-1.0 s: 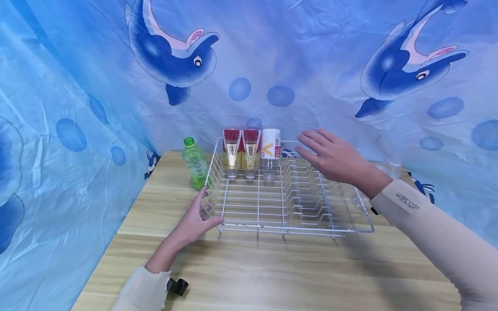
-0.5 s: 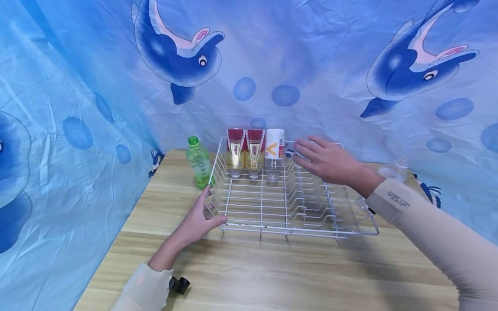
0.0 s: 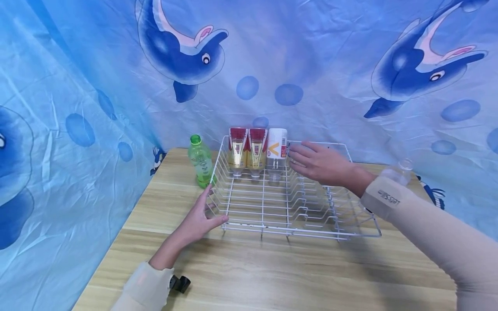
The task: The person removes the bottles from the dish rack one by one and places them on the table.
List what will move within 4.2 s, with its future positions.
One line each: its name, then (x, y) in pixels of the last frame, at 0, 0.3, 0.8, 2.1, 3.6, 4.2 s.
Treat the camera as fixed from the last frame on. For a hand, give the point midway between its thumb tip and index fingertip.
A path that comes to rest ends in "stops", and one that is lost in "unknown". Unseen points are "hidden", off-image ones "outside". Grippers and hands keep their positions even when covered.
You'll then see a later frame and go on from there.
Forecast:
right hand: (296, 162) (293, 163) (287, 163) (279, 159) (274, 159) (274, 162)

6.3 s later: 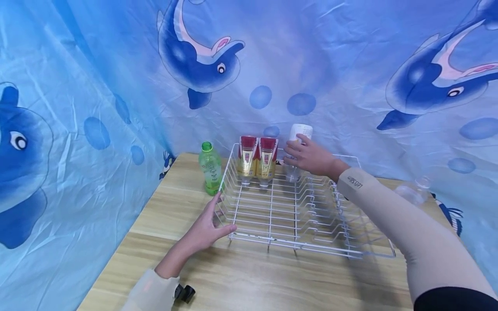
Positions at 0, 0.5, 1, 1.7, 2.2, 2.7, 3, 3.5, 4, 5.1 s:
clear bottle with white label: (297, 151) (304, 145) (318, 136) (331, 133) (339, 132) (344, 132) (346, 132) (349, 134) (351, 132) (360, 126)
right hand: (290, 160) (297, 153) (312, 145) (324, 142) (329, 135) (331, 135) (335, 135) (340, 134) (344, 134) (357, 126)

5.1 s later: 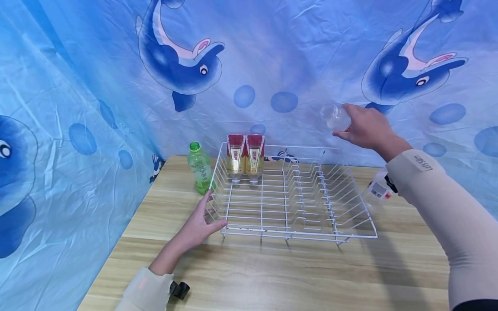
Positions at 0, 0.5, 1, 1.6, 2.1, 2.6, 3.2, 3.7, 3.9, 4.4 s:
clear bottle with white label: (338, 119) (344, 117) (348, 117) (353, 118) (357, 119) (361, 120) (365, 121) (370, 122) (372, 122) (377, 124)
right hand: (335, 119) (342, 116) (346, 119) (351, 119) (355, 118) (362, 115) (367, 116) (372, 117) (375, 117) (381, 119)

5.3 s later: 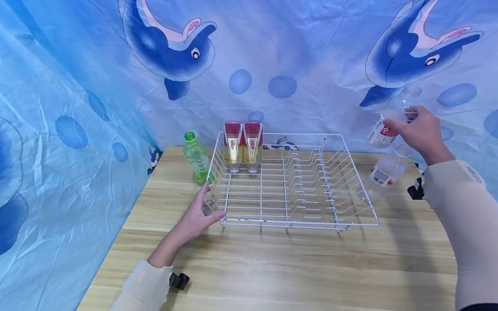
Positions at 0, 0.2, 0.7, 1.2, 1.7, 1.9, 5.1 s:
clear bottle with white label: (391, 118) (393, 119) (397, 125) (394, 133) (392, 143) (390, 145) (384, 158)

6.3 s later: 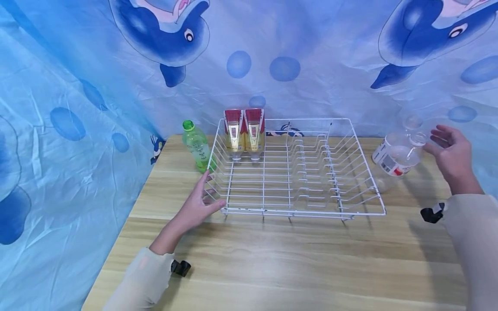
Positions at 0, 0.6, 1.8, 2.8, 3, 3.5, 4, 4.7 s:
right hand: (430, 131) (434, 126) (439, 109) (446, 103) (446, 99) (443, 90) (418, 85) (367, 88)

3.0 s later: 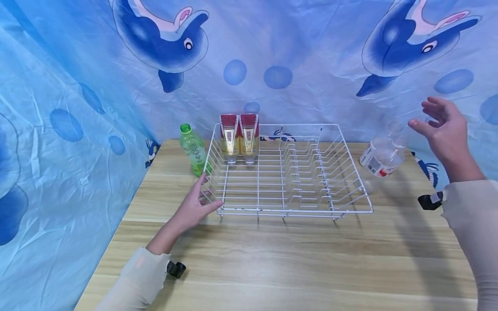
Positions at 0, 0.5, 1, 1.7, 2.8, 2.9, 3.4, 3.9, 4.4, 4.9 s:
right hand: (421, 106) (418, 97) (396, 93) (353, 95) (311, 111) (309, 113) (299, 124) (294, 132) (290, 136) (283, 144)

